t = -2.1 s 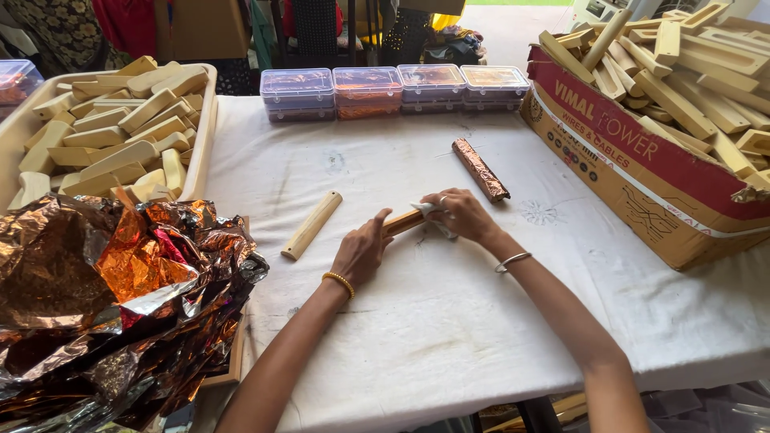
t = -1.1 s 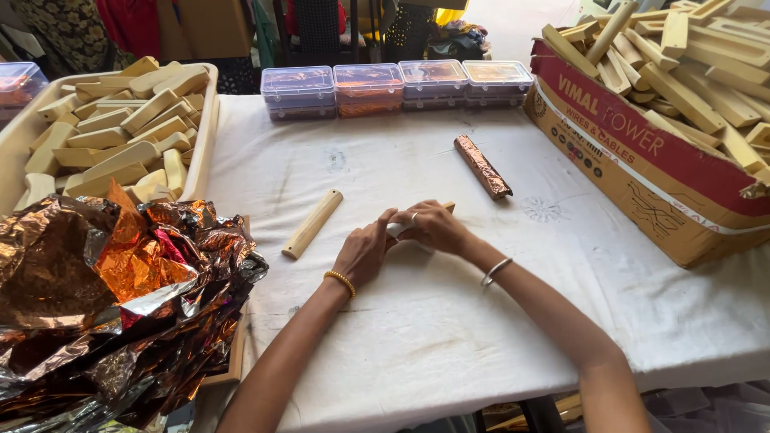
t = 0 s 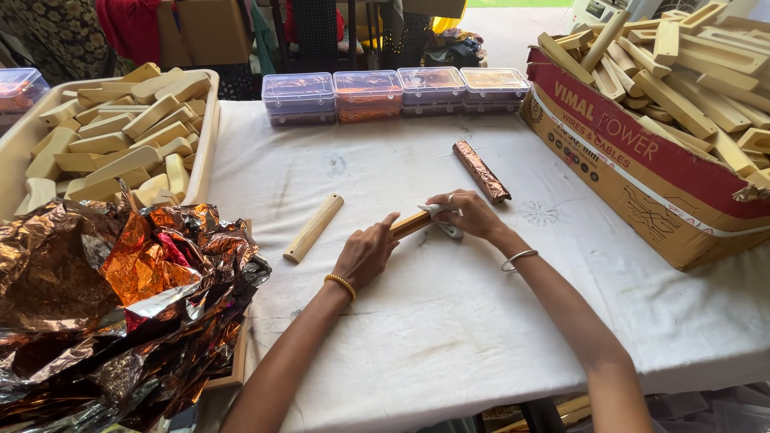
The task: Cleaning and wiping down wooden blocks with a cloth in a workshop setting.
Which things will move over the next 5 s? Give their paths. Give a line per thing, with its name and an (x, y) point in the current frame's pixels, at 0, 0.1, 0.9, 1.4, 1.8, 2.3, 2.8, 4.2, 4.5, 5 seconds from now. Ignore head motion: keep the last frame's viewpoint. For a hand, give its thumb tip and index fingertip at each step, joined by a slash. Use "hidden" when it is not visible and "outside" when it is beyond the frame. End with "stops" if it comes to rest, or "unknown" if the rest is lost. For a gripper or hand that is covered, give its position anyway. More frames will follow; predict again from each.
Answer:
small white cloth: (442, 220) (436, 220) (433, 222) (435, 223) (414, 229) (437, 222) (439, 220) (407, 227) (437, 214) (404, 225)
right hand: (433, 218)/(424, 203) (427, 220)/(419, 207) (423, 222)/(414, 209) (427, 223)/(415, 208) (407, 234)/(396, 217) (429, 222)/(419, 206) (431, 219)/(422, 208) (409, 231)/(399, 216) (434, 215)/(428, 199) (402, 230)/(400, 214)

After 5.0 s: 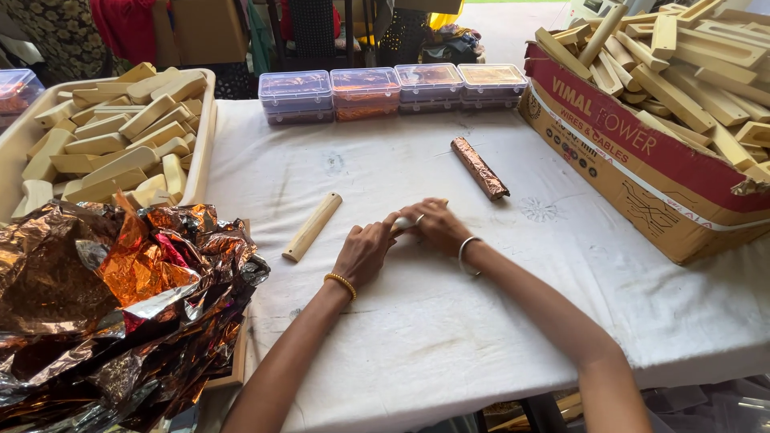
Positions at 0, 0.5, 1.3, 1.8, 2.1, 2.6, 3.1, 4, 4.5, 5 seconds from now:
small white cloth: (405, 224) (414, 215) (412, 219) (411, 222) (413, 220) (417, 218) (420, 215) hidden hidden (415, 215)
left hand: (393, 237)/(394, 210) (396, 235)/(398, 213) (400, 233)/(394, 228) (399, 235)/(412, 219) (401, 243)/(412, 226) (399, 243)/(410, 223) (389, 236)/(399, 221) (403, 242)/(406, 220) (408, 245)/(406, 220) (395, 237)/(404, 218)
right hand: (404, 228)/(401, 213) (415, 217)/(410, 209) (401, 235)/(393, 227) (417, 225)/(405, 216) (407, 240)/(397, 224) (394, 253)/(376, 237) (414, 223)/(415, 205) (399, 247)/(387, 236) (405, 235)/(401, 225) (422, 220)/(411, 207)

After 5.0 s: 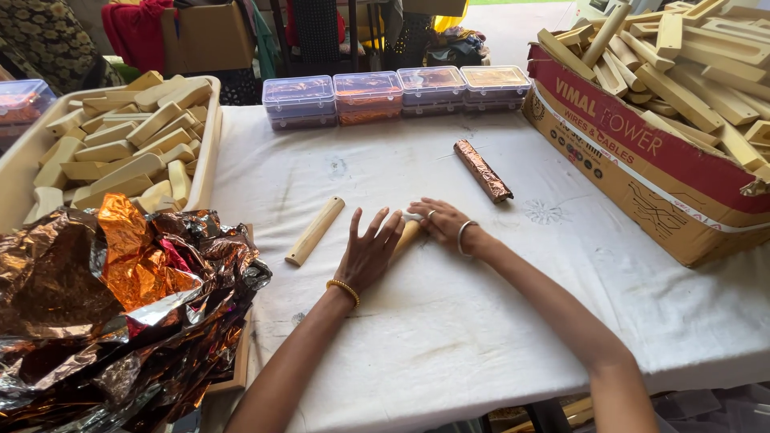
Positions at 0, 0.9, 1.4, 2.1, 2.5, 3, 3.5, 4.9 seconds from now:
small white cloth: (413, 216) (413, 218) (414, 219) (411, 221) (407, 219) (379, 231) (419, 224) (429, 208)
left hand: (392, 239)/(401, 220) (403, 250)/(401, 221) (395, 239)/(404, 221) (397, 239)/(402, 222) (394, 240)/(397, 218) (379, 237)/(371, 242) (399, 242)/(380, 254) (402, 239)/(382, 251)
right hand: (420, 222)/(408, 209) (394, 253)/(387, 244) (427, 224)/(412, 211) (418, 225)/(407, 210) (415, 222)/(406, 211) (393, 241)/(379, 221) (419, 222)/(410, 207) (439, 193)/(429, 192)

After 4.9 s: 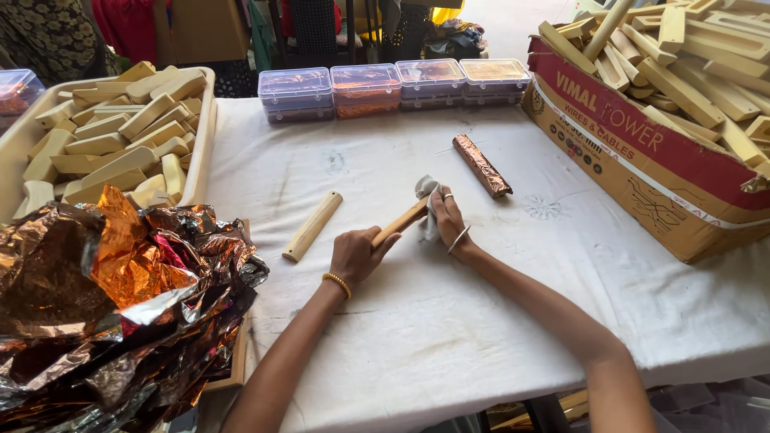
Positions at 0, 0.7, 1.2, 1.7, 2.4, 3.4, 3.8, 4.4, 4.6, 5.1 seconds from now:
small white cloth: (427, 206) (423, 207) (424, 208) (426, 206) (429, 209) (424, 205) (422, 210) (418, 205) (412, 212) (418, 213)
left hand: (399, 236)/(379, 248) (396, 239)/(380, 252) (395, 233)/(383, 256) (397, 231)/(384, 257) (413, 240)/(391, 253) (407, 251)/(386, 257) stops
right hand: (437, 191)/(427, 189) (434, 190)/(424, 196) (433, 189)/(423, 200) (437, 188)/(424, 199) (448, 192)/(423, 197) (432, 196)/(417, 192) (433, 199)/(419, 194) (426, 200)/(409, 201) (418, 206)/(403, 206) (424, 201)/(406, 204)

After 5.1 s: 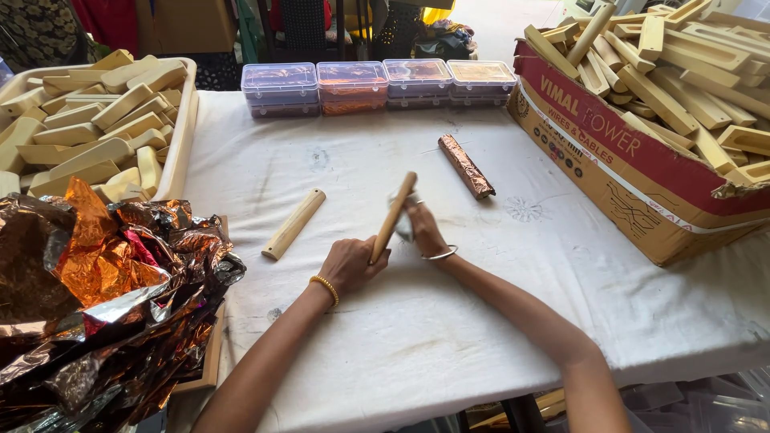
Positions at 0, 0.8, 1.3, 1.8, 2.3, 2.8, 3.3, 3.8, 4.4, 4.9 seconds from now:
grooved wooden block: (392, 216) (390, 216) (380, 208) (378, 205) (381, 208) (382, 211) (386, 213) (389, 216) stops
small white cloth: (404, 213) (405, 208) (387, 222) (383, 226) (387, 222) (389, 228) (381, 221) (384, 220) (390, 217) (401, 205)
right hand: (410, 201)/(392, 204) (407, 197)/(395, 196) (386, 236)/(378, 213) (382, 238)/(375, 229) (385, 226)/(383, 228) (389, 237)/(387, 235) (390, 233)/(387, 228) (397, 228)/(389, 212) (402, 227)/(394, 212) (407, 213)/(403, 198)

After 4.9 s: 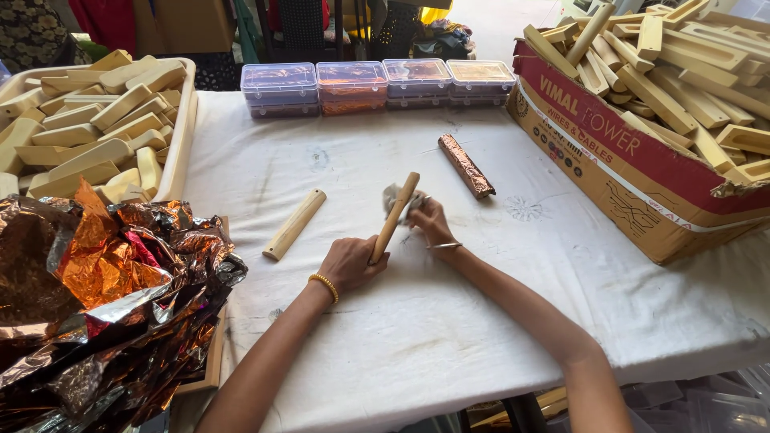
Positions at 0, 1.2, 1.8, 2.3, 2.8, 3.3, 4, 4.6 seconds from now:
grooved wooden block: (393, 218) (392, 214) (392, 214) (390, 214) (392, 215) (393, 214) (384, 284) (381, 271)
small white cloth: (401, 204) (400, 201) (383, 221) (383, 224) (387, 219) (391, 215) (399, 201) (404, 217)
left hand: (386, 255)/(372, 256) (395, 255)/(374, 248) (387, 251)/(372, 247) (384, 252)/(372, 250) (386, 252)/(373, 251) (389, 251)/(376, 244) (413, 306)/(429, 262) (404, 286)/(416, 276)
right hand: (408, 212)/(403, 197) (404, 210)/(403, 189) (392, 231)/(385, 203) (393, 233)/(387, 204) (400, 221)/(388, 209) (399, 220)/(390, 209) (393, 213)/(404, 188) (415, 205)/(405, 189)

